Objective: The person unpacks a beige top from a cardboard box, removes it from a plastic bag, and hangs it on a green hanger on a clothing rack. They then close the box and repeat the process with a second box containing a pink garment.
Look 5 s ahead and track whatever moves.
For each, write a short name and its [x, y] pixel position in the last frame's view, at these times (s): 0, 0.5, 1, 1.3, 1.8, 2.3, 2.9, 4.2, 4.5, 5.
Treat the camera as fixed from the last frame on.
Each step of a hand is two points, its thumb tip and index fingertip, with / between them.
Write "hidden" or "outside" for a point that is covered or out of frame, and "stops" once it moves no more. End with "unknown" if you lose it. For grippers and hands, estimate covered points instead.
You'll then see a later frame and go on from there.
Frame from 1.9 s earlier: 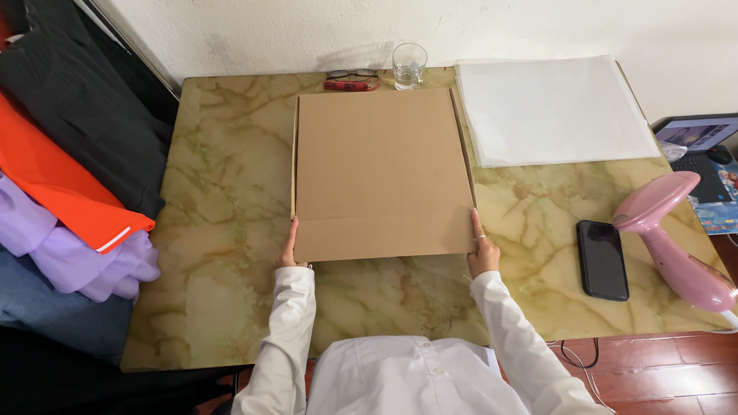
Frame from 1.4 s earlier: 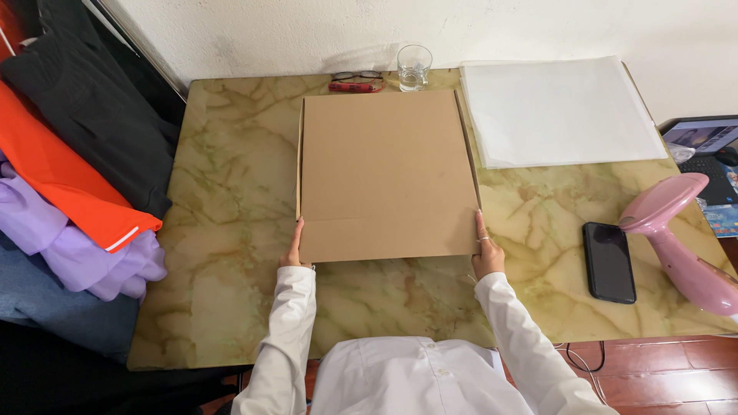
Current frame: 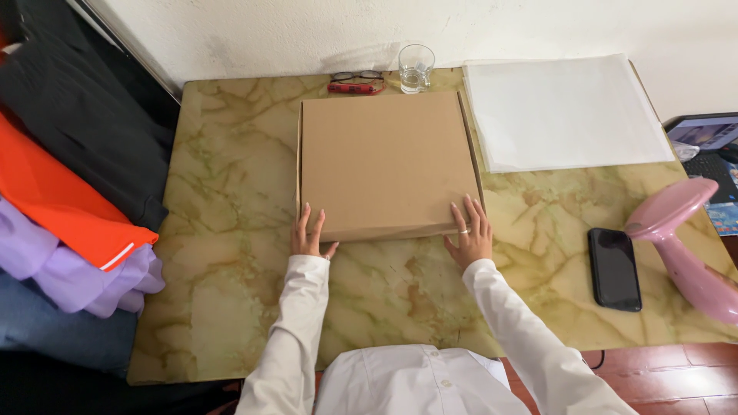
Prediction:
brown cardboard box: [389, 165] [382, 163] [389, 171] [405, 174] [649, 213] outside outside outside outside outside
left hand: [337, 243]/[324, 213] [339, 242]/[322, 214] [313, 196]/[299, 204] [319, 204]/[318, 204] [410, 213]/[410, 209] [628, 309]/[615, 298] outside outside outside/[732, 257] outside
right hand: [446, 236]/[451, 206] [444, 236]/[451, 204] [471, 203]/[481, 209] [499, 200]/[490, 212] [651, 297]/[628, 287] outside outside outside outside outside

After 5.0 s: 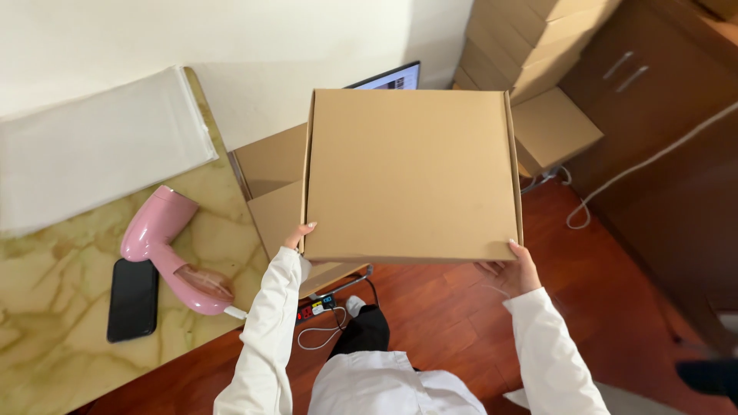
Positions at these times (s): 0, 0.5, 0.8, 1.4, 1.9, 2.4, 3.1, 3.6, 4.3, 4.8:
brown cardboard box: [412, 173] [365, 130] [343, 117] [298, 101] [286, 120] [283, 135] stops
brown cardboard box: [283, 221] [283, 221] [283, 221] [283, 221] [283, 221] [283, 221] [283, 221] [283, 221] [305, 182] [296, 166]
left hand: [313, 228]/[314, 227] [281, 188]/[283, 192] [263, 175]/[259, 179] [233, 170]/[233, 168] [237, 161]/[238, 159] [240, 167]/[242, 165] [248, 169]/[249, 166] [258, 185]/[259, 182] [266, 212]/[266, 210] [266, 221]/[266, 219]
right hand: [513, 242]/[495, 246] [446, 147]/[441, 160] [416, 117]/[415, 129] [328, 100]/[350, 103] [311, 120]/[333, 119] [311, 133]/[327, 133] [321, 130]/[318, 126] [347, 173]/[352, 170] [334, 171]/[354, 177] [318, 154]/[340, 168]

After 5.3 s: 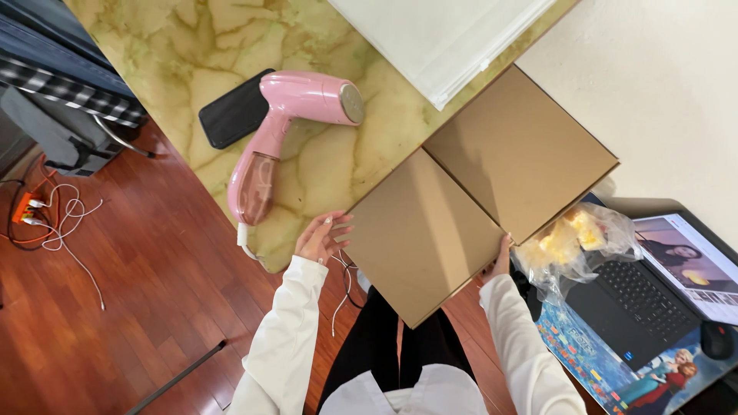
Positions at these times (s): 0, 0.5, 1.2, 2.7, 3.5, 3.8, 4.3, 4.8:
brown cardboard box: [422, 235] [424, 234] [425, 235] [415, 231] [426, 230] [438, 223] [542, 298] [464, 249]
left hand: [330, 220]/[340, 214] [324, 218]/[334, 211] [323, 214]/[335, 207] [337, 217]/[349, 209] [336, 224]/[349, 215] [335, 216]/[349, 207] [359, 182]/[369, 178] [225, 119]/[264, 116]
right hand: [510, 227]/[495, 244] [504, 222]/[502, 235] [506, 223]/[502, 236] [485, 227]/[492, 231] [492, 224]/[505, 232] [522, 224]/[528, 236] outside/[721, 298] outside

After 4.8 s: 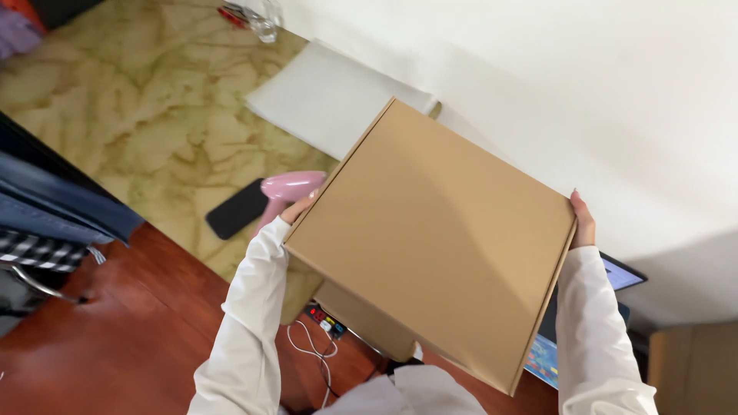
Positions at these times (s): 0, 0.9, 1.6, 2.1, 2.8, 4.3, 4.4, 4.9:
brown cardboard box: [432, 236] [227, 195] [189, 131] [226, 118] [224, 95] [168, 81] [170, 74] [170, 54]
left hand: [301, 183]/[301, 189] outside/[23, 222] outside/[24, 122] [73, 78]/[98, 89] [51, 8]/[83, 34] outside outside outside
right hand: [571, 193]/[550, 201] [222, 224]/[224, 213] [213, 121]/[206, 119] [215, 118]/[212, 118] [188, 106]/[190, 112] [105, 3]/[101, 17] outside outside

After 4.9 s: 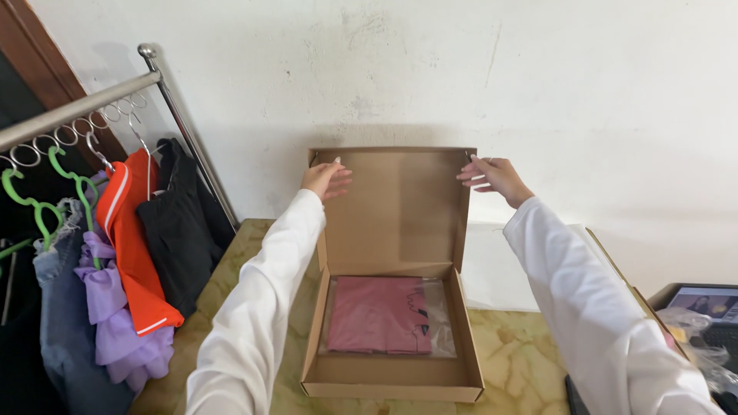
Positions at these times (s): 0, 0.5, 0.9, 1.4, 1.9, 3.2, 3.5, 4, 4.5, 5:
brown cardboard box: [392, 282] [383, 269] stops
folded pink garment: [378, 315] [378, 315] [378, 315] [378, 315] [378, 315] [376, 310] [377, 313] [378, 305] [368, 298] [368, 298]
left hand: [340, 160]/[344, 168] [344, 239]/[346, 240] [321, 244]/[317, 238] [322, 244]/[320, 240] [340, 327]/[335, 332] [346, 338]/[341, 337] [345, 327]/[342, 335] [339, 332]/[326, 316] [319, 308]/[306, 279] [318, 318]/[318, 308]
right hand: [472, 155]/[465, 171] [470, 226]/[454, 232] [462, 252]/[466, 248] [468, 266]/[466, 261] [441, 337]/[443, 334] [432, 372]/[448, 344] [437, 372]/[451, 344] [442, 345]/[449, 350] [453, 319]/[463, 295] [474, 318]/[478, 304]

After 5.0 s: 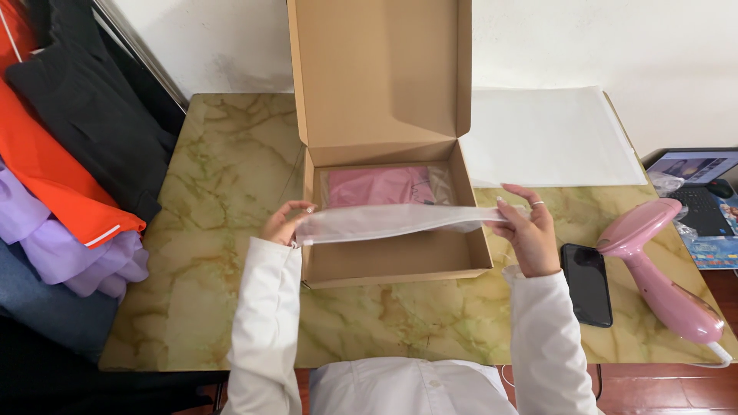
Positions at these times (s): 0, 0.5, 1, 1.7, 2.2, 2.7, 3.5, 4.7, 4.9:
clear plastic zip bag: [394, 216] [396, 214] [406, 209] [406, 205] [393, 219] [385, 209] [388, 202] [396, 222] [392, 219]
left hand: [312, 215]/[310, 203] [294, 207]/[317, 204] [357, 217]/[359, 229] [354, 227]/[363, 241] [297, 221]/[308, 226] [404, 213]/[409, 201] [455, 223]/[455, 221] [375, 218]/[373, 213] [359, 201]/[360, 193]
right hand: [502, 205]/[506, 189] [520, 200]/[521, 199] [389, 233]/[386, 207] [371, 230]/[371, 226] [496, 221]/[497, 220] [482, 220]/[485, 216] [479, 224]/[478, 220] [377, 244]/[377, 239] [375, 235]/[377, 231]

